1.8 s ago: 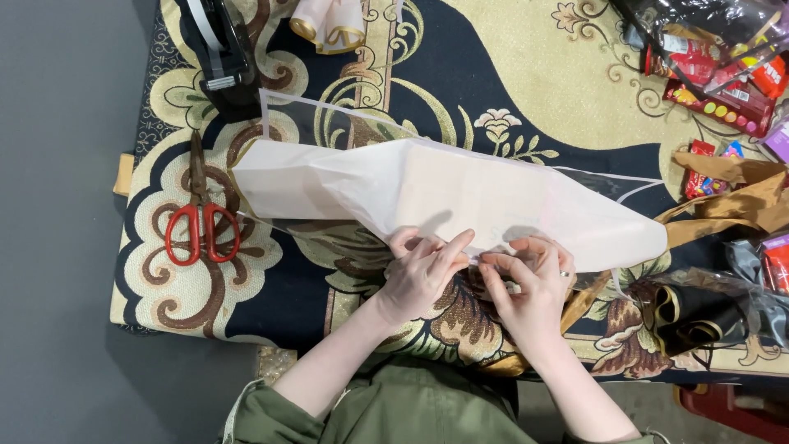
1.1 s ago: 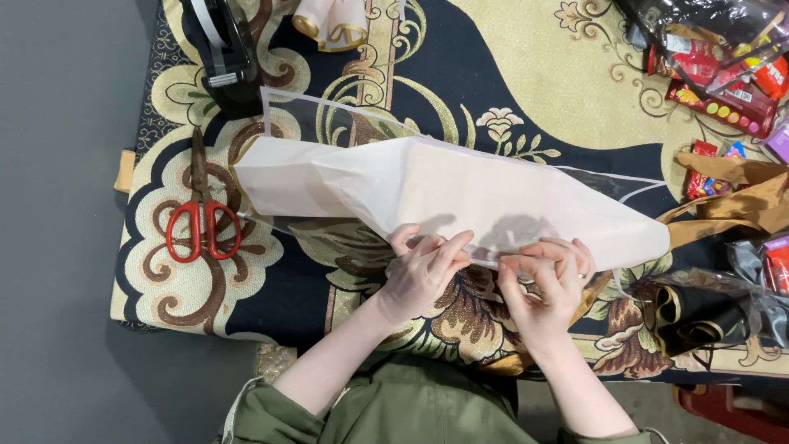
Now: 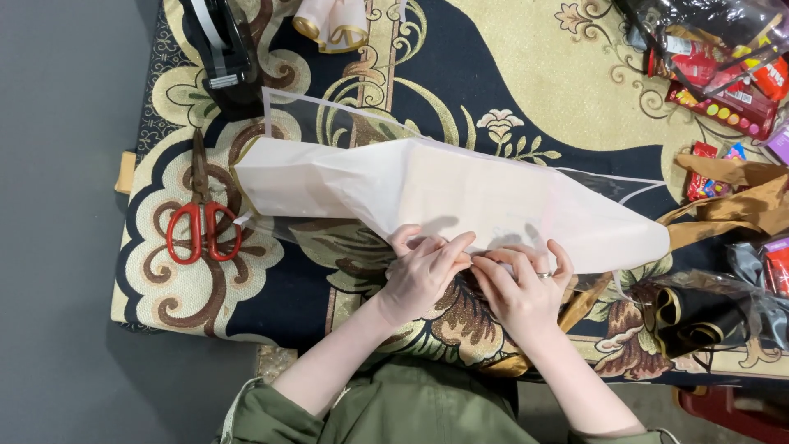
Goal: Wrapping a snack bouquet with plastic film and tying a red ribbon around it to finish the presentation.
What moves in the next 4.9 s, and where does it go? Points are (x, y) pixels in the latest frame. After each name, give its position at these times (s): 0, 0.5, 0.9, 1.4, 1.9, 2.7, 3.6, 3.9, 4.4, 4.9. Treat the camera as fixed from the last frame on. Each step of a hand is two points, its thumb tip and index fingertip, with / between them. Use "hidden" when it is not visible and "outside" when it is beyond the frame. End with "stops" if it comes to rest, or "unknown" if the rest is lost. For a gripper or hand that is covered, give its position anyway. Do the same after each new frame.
left hand: (469, 255)/(476, 228) (461, 249)/(460, 261) (400, 247)/(405, 249) (396, 242)/(403, 246) (392, 240)/(403, 246) (406, 237)/(402, 240) (229, 102)/(222, 104) (240, 107)/(235, 111) (332, 204)/(328, 195) (422, 241)/(427, 226)
right hand: (477, 260)/(477, 258) (474, 263)/(475, 264) (475, 264)/(477, 262) (483, 260)/(485, 258) (435, 257)/(431, 251) (437, 250)/(437, 250) stops

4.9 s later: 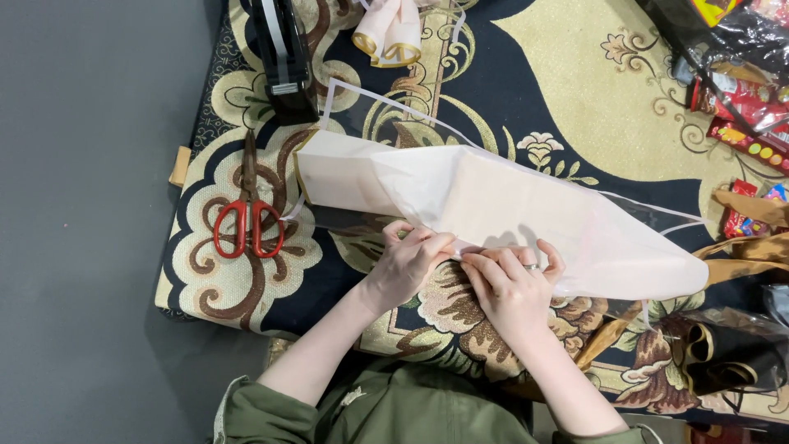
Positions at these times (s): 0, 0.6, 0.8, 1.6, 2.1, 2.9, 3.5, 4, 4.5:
left hand: (451, 250)/(458, 235) (451, 241)/(477, 228) (449, 244)/(455, 216) (447, 244)/(463, 222) (438, 248)/(451, 254) (452, 238)/(460, 224) (457, 224)/(450, 232) (520, 282)/(519, 275) (516, 280)/(509, 276)
right hand: (467, 258)/(468, 257) (489, 233)/(491, 237) (497, 253)/(496, 256) (456, 249)/(469, 244) (457, 245)/(467, 243) (464, 233)/(472, 231) (497, 241)/(491, 239) (543, 309)/(549, 304) (541, 288)/(545, 283)

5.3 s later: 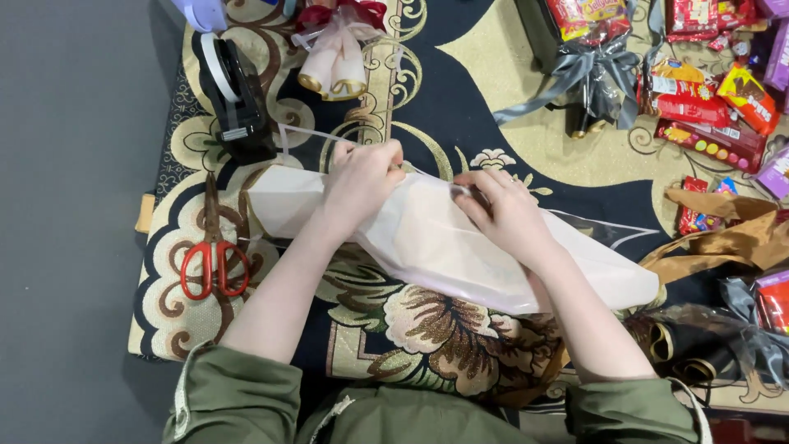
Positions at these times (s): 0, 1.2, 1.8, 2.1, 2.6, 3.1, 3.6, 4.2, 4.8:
pink-wrapped snack bouquet: (462, 241) (483, 251) (483, 253) (480, 254) (479, 254) (480, 248) (462, 231) (473, 203) (467, 195)
left hand: (399, 170)/(399, 166) (428, 205)/(422, 204) (422, 199)/(426, 191) (395, 260)/(404, 242) (428, 330)/(433, 299) (437, 330)/(423, 279) (508, 262)/(510, 201) (477, 178)/(492, 157) (424, 255)/(408, 229)
right hand: (456, 201)/(457, 183) (554, 227)/(550, 212) (532, 219)/(529, 188) (491, 228)/(488, 202) (485, 230)/(487, 199) (520, 225)/(513, 188) (507, 217)/(504, 203) (535, 206)/(529, 193) (513, 245)/(511, 231)

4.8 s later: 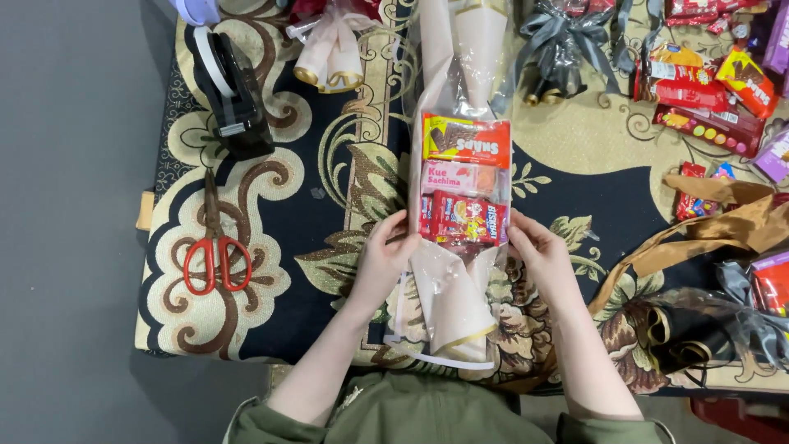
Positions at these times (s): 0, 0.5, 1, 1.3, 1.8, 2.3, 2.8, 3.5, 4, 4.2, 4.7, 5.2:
pink-wrapped snack bouquet: (464, 180) (468, 184) (464, 185) (463, 182) (469, 178) (468, 178) (468, 178) (469, 177) (468, 178) (472, 179) (480, 180) (480, 180)
gold ribbon: (730, 222) (730, 222) (730, 222) (730, 222) (747, 220) (727, 210) (701, 152) stops
red satin ribbon: hidden hidden hidden hidden hidden outside outside outside (769, 177) (715, 146) (697, 181) (701, 222)
black-wrapped snack bouquet with gray bow: (750, 308) (750, 308) (750, 308) (750, 308) (750, 308) (750, 308) (750, 308) (750, 308) (750, 308) (750, 308) (777, 266) outside
left hand: (421, 241)/(405, 215) (401, 230)/(398, 214) (412, 236)/(405, 226) (413, 242)/(401, 225) (428, 254)/(412, 225) (424, 254)/(408, 227) (420, 257)/(408, 226) (422, 257)/(411, 226) (421, 258)/(409, 227) (423, 251)/(401, 218) (611, 245)/(625, 227) (665, 214)/(669, 198)
right hand: (510, 230)/(508, 216) (515, 234)/(513, 218) (517, 236)/(504, 231) (510, 239)/(505, 229) (620, 257)/(636, 245) (584, 227)/(582, 210) (757, 215)/(765, 216) outside (710, 162)/(711, 144) (703, 160)/(714, 128) (744, 229)/outside (729, 265)/(752, 221)

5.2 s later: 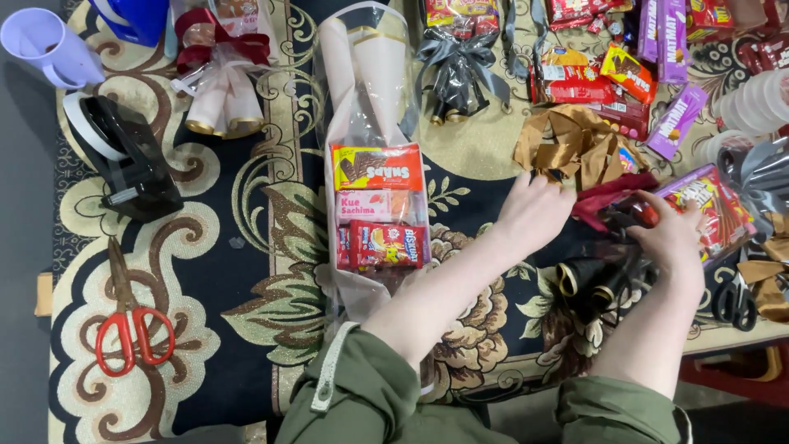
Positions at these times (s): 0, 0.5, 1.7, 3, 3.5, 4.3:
red satin ribbon: (598, 201) (615, 131) (336, 201) (333, 198) (326, 194) (331, 199)
black-wrapped snack bouquet with gray bow: (672, 232) (634, 232) stops
left hand: (563, 200)/(564, 185) (637, 156)/(625, 161) (424, 270)/(434, 244) (391, 265)/(399, 263) (379, 269)/(379, 272) (383, 277)/(393, 287)
right hand: (633, 234)/(643, 192) (634, 186)/(604, 139) (439, 257)/(437, 246) (411, 267)/(414, 257) (395, 275)/(392, 260) (412, 277)/(408, 275)

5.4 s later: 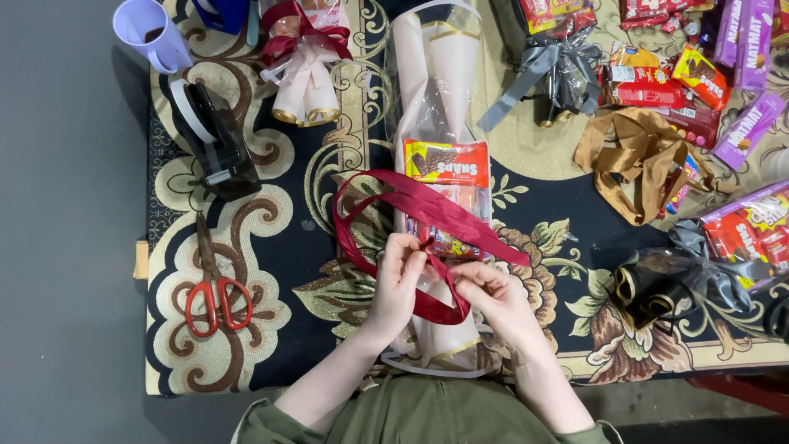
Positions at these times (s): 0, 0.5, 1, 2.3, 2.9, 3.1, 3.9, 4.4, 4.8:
red satin ribbon: (397, 195) (396, 194) (356, 250) (378, 245) (457, 370) (443, 333) (445, 334) (484, 353) (472, 363)
red satin ribbon: hidden hidden (625, 234) (624, 249) (609, 250) stops
left hand: (420, 250)/(421, 251) (452, 289)/(459, 264) (300, 249)/(310, 228) (325, 306)/(338, 303) (453, 370)/(448, 360) (441, 335)/(423, 332) (433, 347)/(435, 349) (391, 320)/(381, 322) (395, 273)/(385, 249)
right hand: (461, 282)/(452, 271) (515, 245)/(516, 241) (788, 177)/(788, 181) (632, 257)/(628, 248) (544, 356)/(528, 321) (527, 292)/(530, 253) (472, 340)/(448, 313) (539, 294)/(541, 277) (506, 285)/(501, 260)

